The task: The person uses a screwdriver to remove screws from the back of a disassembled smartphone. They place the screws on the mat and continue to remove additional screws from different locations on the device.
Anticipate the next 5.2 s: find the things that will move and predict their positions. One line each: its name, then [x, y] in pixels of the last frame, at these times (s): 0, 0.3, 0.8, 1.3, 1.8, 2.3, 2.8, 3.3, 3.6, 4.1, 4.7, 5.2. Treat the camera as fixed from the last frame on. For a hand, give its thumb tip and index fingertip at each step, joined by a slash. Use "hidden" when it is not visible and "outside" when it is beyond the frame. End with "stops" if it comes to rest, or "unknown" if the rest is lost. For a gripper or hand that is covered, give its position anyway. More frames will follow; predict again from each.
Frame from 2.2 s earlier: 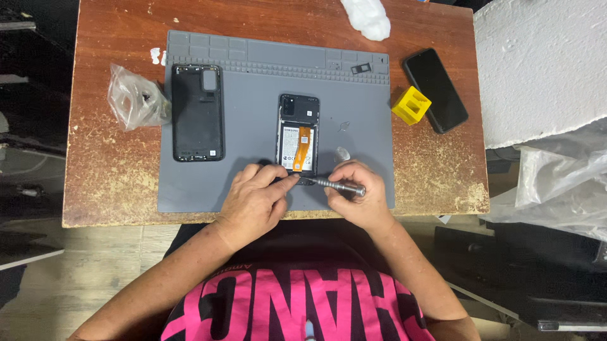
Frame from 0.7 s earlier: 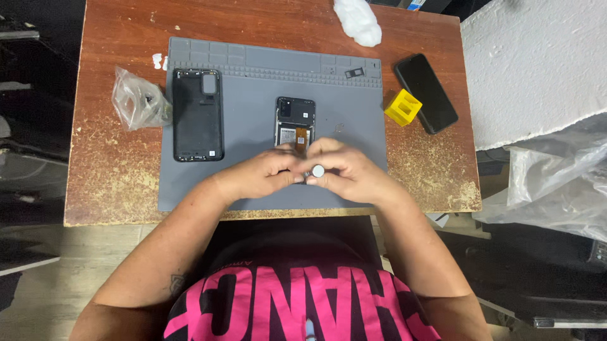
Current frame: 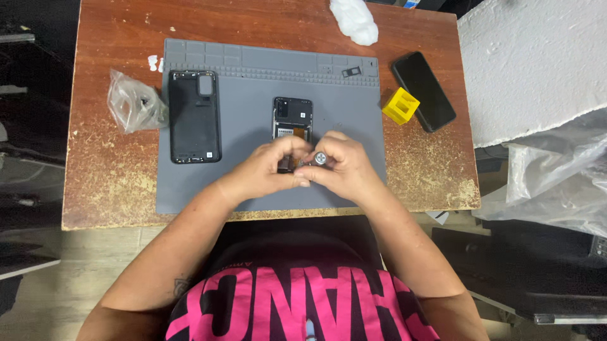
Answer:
silver precision screwdriver: [315, 162] [315, 165] [309, 168] [313, 164] [366, 103] [358, 81] [351, 83] [360, 91] [334, 155] [325, 161] stops
left hand: [310, 182]/[310, 151] [306, 172]/[309, 170] [306, 179]/[306, 174] [306, 179]/[303, 172] [289, 188]/[293, 179] [290, 189]/[291, 178] [287, 187]/[276, 193] [276, 190]/[272, 189] [275, 195]/[276, 185] stops
right hand: [297, 173]/[310, 162] [303, 177]/[296, 158] [297, 183]/[295, 161] [297, 177]/[302, 164] [347, 100]/[347, 94] [344, 82]/[351, 76] [339, 85]/[346, 76] [349, 94]/[354, 88] [321, 158]/[321, 154] [311, 164]/[313, 159] [310, 166]/[313, 163] [307, 163]/[307, 160]

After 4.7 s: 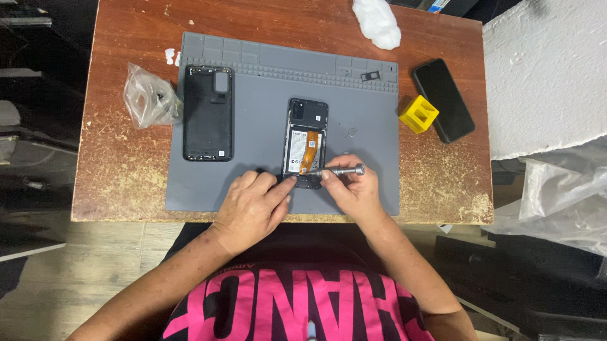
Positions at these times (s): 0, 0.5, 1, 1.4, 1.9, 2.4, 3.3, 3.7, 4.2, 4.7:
silver precision screwdriver: [339, 171] [337, 170] [327, 157] [323, 148] [314, 142] [311, 141] [312, 140] [312, 141] [309, 144] [303, 144]
right hand: [323, 171]/[326, 168] [321, 169]/[321, 166] [307, 157]/[313, 158] [300, 150]/[314, 158] [296, 147]/[311, 155] [293, 146]/[310, 155] [294, 147]/[312, 158] [294, 146]/[312, 157] [292, 148]/[313, 158] [287, 149]/[310, 157]

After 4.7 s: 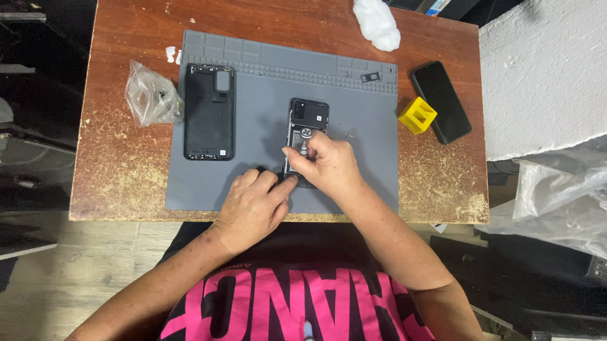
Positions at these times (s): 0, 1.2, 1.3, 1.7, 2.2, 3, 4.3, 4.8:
silver precision screwdriver: [304, 144] [301, 145] [302, 144] [342, 154] [332, 163] [325, 168] [315, 157] [316, 161]
left hand: [285, 197]/[295, 181] [286, 197]/[297, 181] [287, 197]/[297, 182] [286, 194]/[297, 181] [286, 194]/[294, 181] [288, 192]/[293, 183] [318, 170]/[313, 159] [321, 172]/[314, 170]
right hand: [288, 148]/[311, 157] [284, 151]/[309, 159] [285, 150]/[310, 159] [322, 152]/[323, 159] [317, 163]/[320, 160] [303, 170]/[313, 165] [300, 174]/[313, 129] [300, 181]/[310, 129]

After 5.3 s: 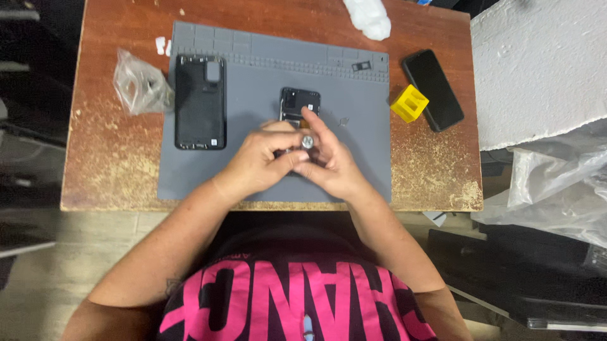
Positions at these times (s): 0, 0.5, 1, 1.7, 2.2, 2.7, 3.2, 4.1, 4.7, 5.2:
silver precision screwdriver: [305, 145] [306, 140] [309, 145] [307, 148] [305, 146] [349, 123] [364, 71] [361, 77] [323, 172] [320, 174]
left hand: [312, 155]/[308, 152] [305, 147]/[305, 149] [307, 151]/[314, 151] [311, 159]/[299, 156] [309, 157]/[304, 151] [288, 174]/[291, 160] [285, 179]/[288, 171] [275, 189]/[278, 180] [280, 175]/[282, 162] [278, 173]/[278, 170]
right hand: [291, 169]/[304, 111] [296, 167]/[302, 116] [300, 164]/[306, 116] [294, 165]/[307, 116] [294, 166]/[309, 111] [326, 132]/[340, 114] [352, 70]/[360, 63] [351, 78]/[357, 68] [319, 178]/[316, 164] [315, 182]/[313, 168]

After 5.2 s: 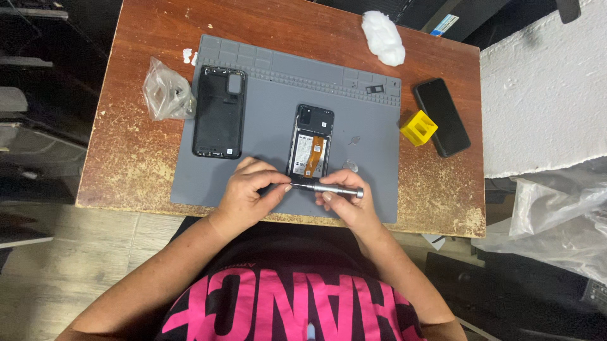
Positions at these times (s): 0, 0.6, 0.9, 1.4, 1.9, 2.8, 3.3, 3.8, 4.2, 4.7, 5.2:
silver precision screwdriver: [329, 189] [326, 193] [326, 194] [324, 196] [325, 198] [321, 201] [336, 184] [324, 167] [322, 165] stops
left hand: [290, 184]/[291, 181] [289, 184]/[290, 183] [287, 184]/[289, 184] [289, 187]/[289, 187] [290, 188]/[289, 188] [290, 191]/[289, 189] [289, 190]/[289, 183] [286, 198]/[290, 191] stops
right hand: [324, 196]/[323, 182] [316, 199]/[317, 185] [317, 200]/[318, 186] [314, 202]/[316, 188] [316, 201]/[315, 189] [309, 201]/[309, 191] [326, 189]/[325, 176] [310, 165]/[309, 161] [305, 166]/[306, 160] stops

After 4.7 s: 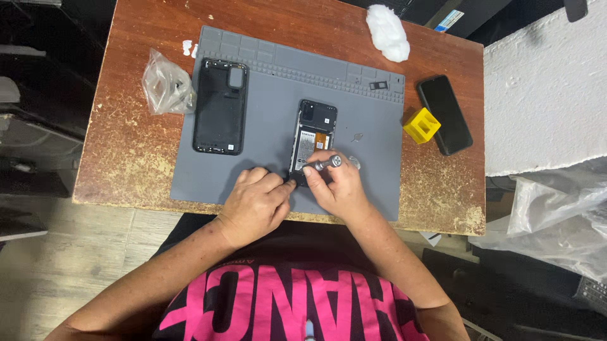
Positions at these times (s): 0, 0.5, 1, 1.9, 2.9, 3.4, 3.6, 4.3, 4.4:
silver precision screwdriver: [323, 165] [321, 165] [323, 152] [320, 150] [306, 152] [312, 159] [308, 156] [317, 151] [319, 155]
left hand: [287, 195]/[291, 189] [288, 195]/[290, 191] [287, 196]/[293, 188] [287, 197]/[293, 187] [307, 161]/[303, 155] [312, 171]/[310, 160] [310, 168]/[313, 165] [310, 167]/[312, 153] [312, 169]/[316, 157]
right hand: [307, 166]/[308, 159] [305, 168]/[307, 160] [304, 158]/[311, 156] [300, 155]/[312, 157] [295, 172]/[303, 151] [291, 176]/[301, 127] [299, 176]/[306, 130] [296, 171]/[309, 124] [299, 169]/[305, 126]

